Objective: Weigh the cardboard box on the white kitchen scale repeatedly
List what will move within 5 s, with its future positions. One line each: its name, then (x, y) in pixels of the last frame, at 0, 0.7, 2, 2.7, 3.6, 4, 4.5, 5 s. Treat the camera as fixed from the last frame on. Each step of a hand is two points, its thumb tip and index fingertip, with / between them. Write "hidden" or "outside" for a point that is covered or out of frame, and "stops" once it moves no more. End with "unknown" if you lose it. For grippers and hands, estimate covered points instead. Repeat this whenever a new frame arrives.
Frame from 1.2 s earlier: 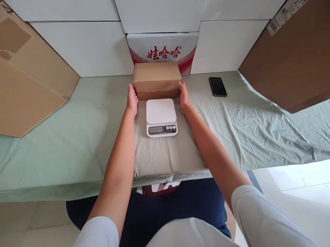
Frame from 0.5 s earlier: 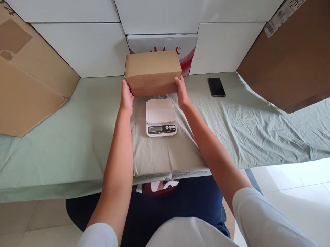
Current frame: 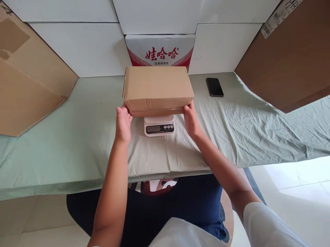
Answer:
small brown cardboard box: (158, 91) (157, 97) (156, 98) (156, 98) (156, 98) (156, 98) (157, 97) (156, 85)
left hand: (117, 107)/(137, 99) (118, 113)/(135, 105) (110, 116)/(120, 100) (112, 120)/(121, 99) (113, 119)/(121, 100) (114, 119)/(125, 100) (121, 118)/(132, 102) (120, 104)/(131, 90)
right hand: (184, 105)/(181, 91) (181, 109)/(178, 96) (192, 106)/(194, 93) (191, 106)/(189, 95) (191, 107)/(188, 96) (190, 108)/(186, 95) (185, 109)/(180, 94) (186, 96)/(181, 80)

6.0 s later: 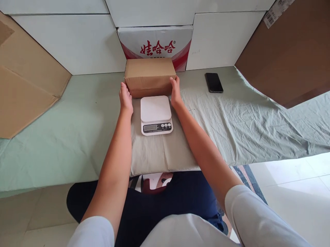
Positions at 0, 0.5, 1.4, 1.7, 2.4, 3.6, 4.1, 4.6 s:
small brown cardboard box: (151, 78) (150, 77) (151, 77) (150, 78) (150, 86) (153, 94) stops
left hand: (119, 81)/(132, 78) (89, 86)/(104, 78) (121, 81)/(132, 81) (122, 81)/(130, 82) (122, 112)/(127, 99) (125, 118)/(129, 103) (122, 118)/(119, 99) (118, 116)/(117, 98)
right hand: (172, 76)/(169, 74) (197, 70)/(186, 64) unknown

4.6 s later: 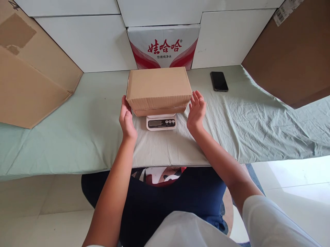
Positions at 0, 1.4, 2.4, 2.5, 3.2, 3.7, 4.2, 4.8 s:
small brown cardboard box: (159, 91) (159, 91) (152, 65) (153, 65) (155, 75) (155, 75) (155, 75) (151, 65)
left hand: (127, 111)/(125, 94) (121, 113)/(135, 97) (120, 72)/(132, 70) (121, 72)/(132, 71) (124, 76)/(136, 77) (105, 83)/(126, 76) (127, 75)/(137, 76) (118, 71)/(131, 69)
right hand: (199, 98)/(194, 89) (186, 100)/(182, 89) (175, 69)/(173, 56) (175, 70)/(172, 57) (175, 78)/(172, 71) (190, 68)/(187, 63) (175, 76)/(170, 71) (171, 68)/(170, 56)

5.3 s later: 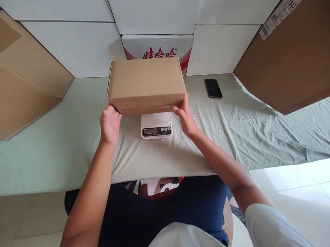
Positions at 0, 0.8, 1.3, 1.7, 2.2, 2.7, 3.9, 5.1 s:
small brown cardboard box: (146, 86) (152, 98) stops
left hand: (96, 112)/(123, 100) (114, 118)/(131, 107) (109, 117)/(123, 101) (84, 115)/(107, 100) (104, 115)/(118, 100) stops
right hand: (171, 109)/(177, 81) (174, 115)/(176, 94) (180, 111)/(183, 92) (192, 104)/(193, 91) (185, 107)/(186, 94) (186, 107)/(186, 94) (187, 107)/(183, 96) (187, 106)/(182, 97)

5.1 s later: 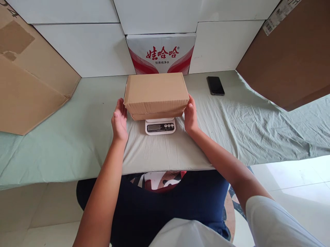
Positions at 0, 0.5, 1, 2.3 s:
small brown cardboard box: (156, 96) (156, 96) (156, 96) (157, 84)
left hand: (112, 113)/(121, 97) (117, 114)/(125, 97) (118, 114)/(127, 98) (125, 104)/(136, 92)
right hand: (189, 103)/(185, 94) (189, 103)/(185, 94) (189, 103)/(184, 93) (185, 93)/(179, 81)

